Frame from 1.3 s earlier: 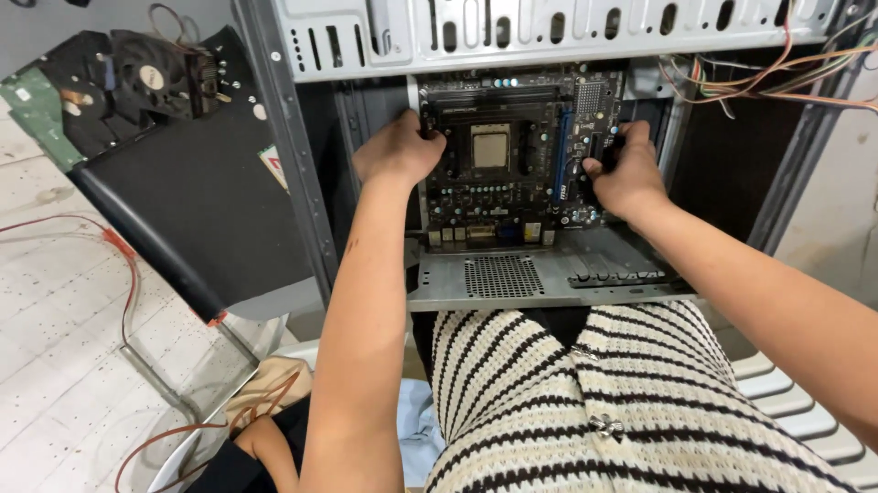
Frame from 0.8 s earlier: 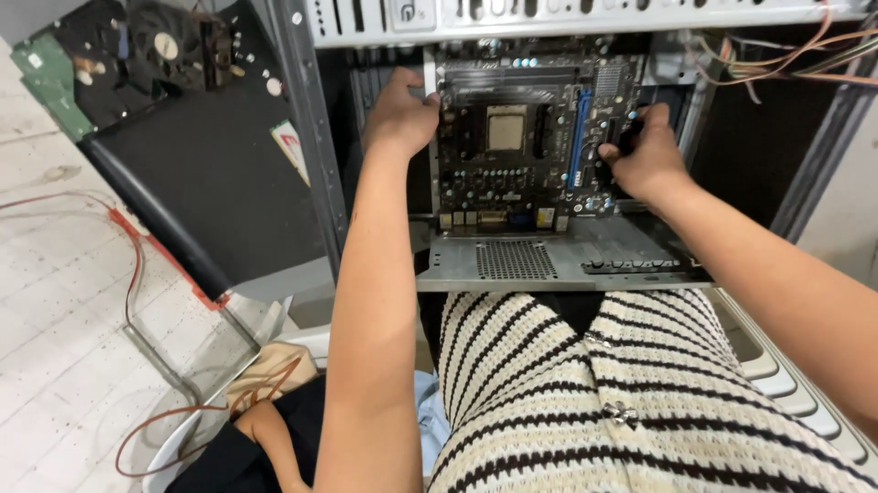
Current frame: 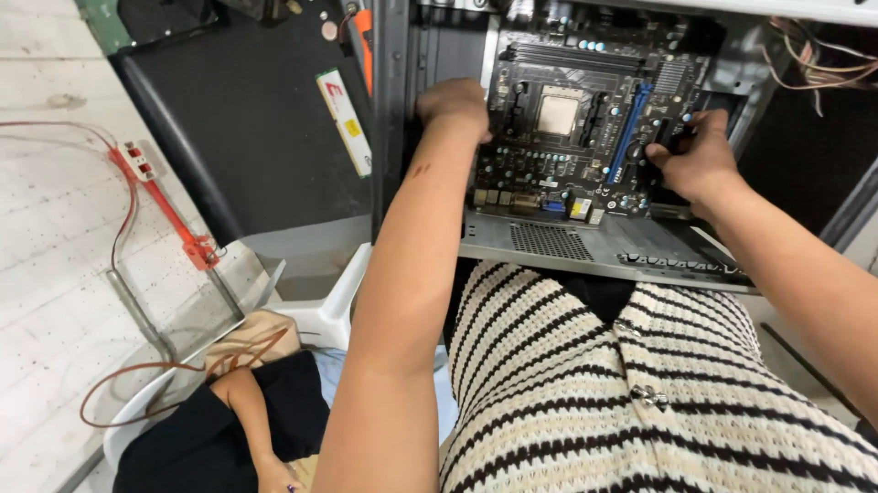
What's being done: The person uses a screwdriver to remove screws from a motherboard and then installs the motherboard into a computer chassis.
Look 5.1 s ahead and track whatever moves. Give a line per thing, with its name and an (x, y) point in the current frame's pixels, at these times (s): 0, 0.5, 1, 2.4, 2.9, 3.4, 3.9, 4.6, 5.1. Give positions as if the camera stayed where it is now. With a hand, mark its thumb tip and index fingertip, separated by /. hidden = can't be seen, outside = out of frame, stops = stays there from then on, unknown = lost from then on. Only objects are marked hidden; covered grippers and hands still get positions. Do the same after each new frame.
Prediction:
black motherboard: (583, 126) (575, 127) (572, 129) (566, 127) (569, 125) (568, 118) (566, 119) (568, 127) (570, 119)
left hand: (492, 141)/(467, 127) (500, 172)/(505, 179) (477, 235)/(446, 195) (450, 181)/(461, 162) (474, 180)/(466, 168) (459, 224)/(471, 186) (460, 135)/(456, 116) (480, 70)/(490, 36) (466, 104)/(474, 70)
right hand: (652, 146)/(688, 126) (653, 65)/(675, 32) (594, 59)/(607, 16) (603, 71)/(596, 11) (596, 63)/(593, 0) (580, 50)/(603, 14) (594, 33)/(596, 0) (603, 70)/(589, 37) (593, 67)/(586, 19)

